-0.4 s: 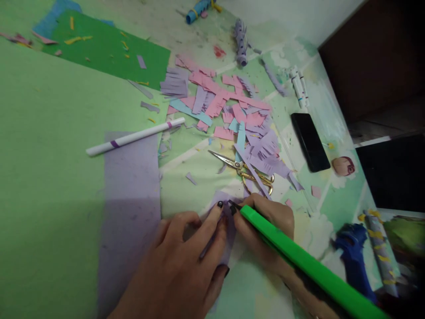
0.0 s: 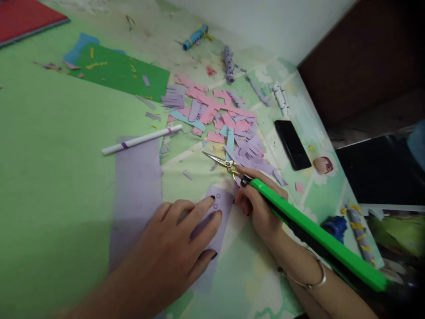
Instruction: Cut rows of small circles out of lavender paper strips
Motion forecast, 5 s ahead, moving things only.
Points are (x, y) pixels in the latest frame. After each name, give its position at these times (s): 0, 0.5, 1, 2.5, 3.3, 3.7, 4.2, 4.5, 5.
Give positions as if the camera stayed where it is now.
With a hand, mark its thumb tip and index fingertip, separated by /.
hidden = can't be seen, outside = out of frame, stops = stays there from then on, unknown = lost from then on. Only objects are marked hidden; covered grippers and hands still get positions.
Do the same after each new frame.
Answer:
green utility knife: (305, 227) (261, 227) (272, 249) outside outside outside (284, 207) (284, 210) (292, 209)
lavender paper strip with drawn circles: (212, 237) (201, 259) (202, 292) outside (224, 237) (200, 195) (205, 202) (206, 204) (201, 213)
left hand: (211, 242)/(221, 216) (206, 232)/(209, 196) (202, 240)/(216, 211) (204, 300)/outside (216, 287)/(211, 270) (209, 243)/(203, 228) (203, 234)/(186, 207) (195, 250)/(203, 253) (203, 259)/(210, 262)
right hand: (243, 185)/(237, 168) (234, 190)/(231, 187) (226, 221)/(227, 217) (259, 272)/(290, 316) outside (279, 249)/(248, 218) (218, 214)/(220, 210) (220, 217)/(225, 208) (230, 203)/(233, 202)

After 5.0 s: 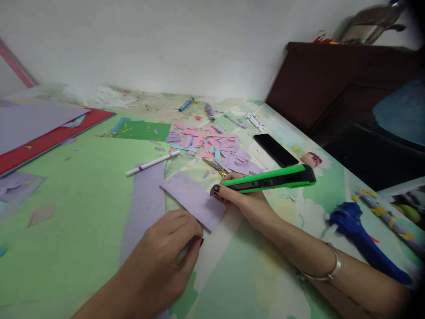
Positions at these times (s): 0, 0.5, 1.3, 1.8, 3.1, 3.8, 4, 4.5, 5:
green utility knife: (264, 182) (263, 190) (264, 193) (269, 195) (262, 188) (261, 186) (261, 185) stops
lavender paper strip with drawn circles: (194, 200) (190, 196) (188, 194) (188, 194) (183, 216) (193, 216) (193, 216) (195, 234) (197, 238)
left hand: (198, 236)/(206, 242) (200, 242)/(214, 226) (201, 243)/(216, 227) (202, 237)/(216, 226) (159, 206)/(154, 179) (191, 226)/(212, 219) (192, 226)/(212, 220) (204, 243)/(214, 225) (206, 243)/(215, 221)
right hand: (215, 187)/(220, 190) (217, 211)/(214, 209) (218, 213)/(215, 213) (219, 213)/(217, 212) (219, 216)/(216, 210) (221, 212)/(219, 208) stops

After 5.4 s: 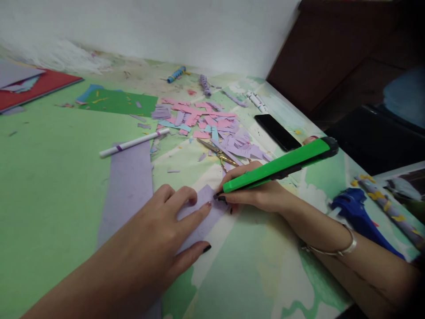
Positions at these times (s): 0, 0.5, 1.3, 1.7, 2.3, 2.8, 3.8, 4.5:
green utility knife: (275, 168) (275, 170) (277, 169) (277, 173) (277, 168) (284, 179) (276, 168) (280, 174)
lavender paper strip with drawn circles: (191, 232) (202, 259) (201, 261) (219, 255) (234, 248) (239, 247) (249, 224) (249, 223)
left hand: (203, 235)/(214, 208) (205, 234)/(215, 214) (206, 231)/(214, 220) (199, 224)/(209, 200) (203, 221)/(211, 206) (210, 232)/(214, 217) (214, 229)/(220, 213) (216, 230)/(219, 225)

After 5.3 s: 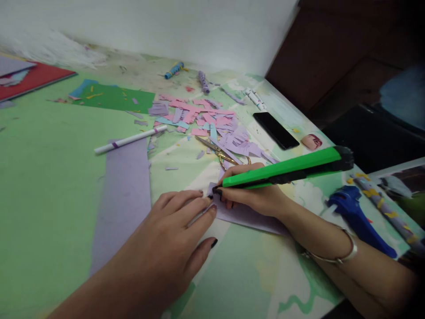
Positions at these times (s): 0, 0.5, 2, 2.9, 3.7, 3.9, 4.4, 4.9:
green utility knife: (280, 172) (283, 173) (292, 175) (273, 243) (282, 257) (286, 263) (288, 271) (280, 280)
lavender paper strip with drawn circles: (249, 215) (251, 216) (245, 216) (235, 230) (239, 242) (239, 244) (239, 252) (230, 282)
left hand: (212, 231)/(220, 216) (213, 233)/(221, 214) (215, 232)/(218, 218) (200, 216)/(205, 207) (207, 210)/(217, 204) (207, 211)/(217, 205) (212, 215)/(207, 208) (202, 210)/(200, 212)
right hand: (220, 192)/(221, 193) (221, 196)/(223, 193) (224, 189)/(221, 187) (217, 204)/(230, 189) (216, 210)/(233, 192) (216, 213)/(234, 193) (221, 211)/(234, 201) (212, 220)/(226, 214)

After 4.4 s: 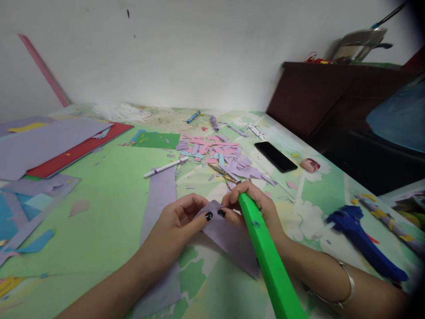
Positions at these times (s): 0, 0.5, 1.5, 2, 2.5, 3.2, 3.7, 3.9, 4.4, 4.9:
lavender paper strip with drawn circles: (234, 239) (228, 258) (235, 249) (233, 248) (231, 250) (232, 252) (235, 258) (235, 259) (235, 261) (234, 262)
left hand: (217, 213)/(215, 212) (211, 212)/(210, 215) (216, 219)/(219, 213) (216, 215)/(219, 215) (219, 218)/(218, 219) (205, 218)/(206, 205) (205, 217)/(209, 218) (205, 217)/(210, 220) (205, 216)/(210, 221) (204, 218)/(208, 224)
right hand: (223, 212)/(231, 205) (217, 217)/(226, 213) (220, 213)/(230, 205) (221, 213)/(230, 205) (222, 213)/(229, 209) (220, 216)/(229, 208) (220, 214)/(227, 207) (219, 214)/(226, 208) (219, 215)/(226, 210) (219, 217)/(225, 212)

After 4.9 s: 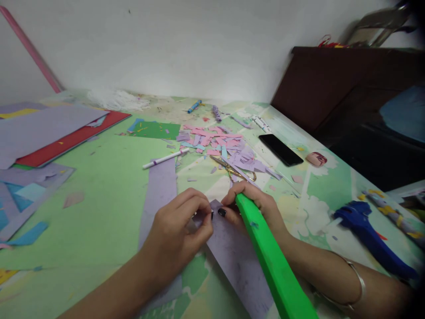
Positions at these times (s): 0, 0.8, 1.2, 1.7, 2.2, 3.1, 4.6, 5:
green utility knife: (267, 250) (268, 248) (263, 247) (262, 253) (247, 268) (241, 261) (234, 238) (214, 236)
lavender paper strip with drawn circles: (239, 259) (234, 250) (229, 240) (208, 247) (209, 262) (206, 262) (194, 235) (187, 233)
left hand: (207, 212)/(211, 218) (191, 196)/(191, 195) (217, 212)/(212, 192) (210, 205)/(211, 206) (213, 215)/(212, 232) (214, 216)/(213, 228) (203, 198)/(204, 196) (201, 196)/(202, 189)
right hand: (223, 211)/(229, 206) (225, 208)/(231, 203) (229, 202)/(233, 198) (230, 202)/(235, 200) (229, 217)/(227, 220) (230, 219)/(225, 216) (235, 206)/(231, 193) (238, 202)/(225, 192)

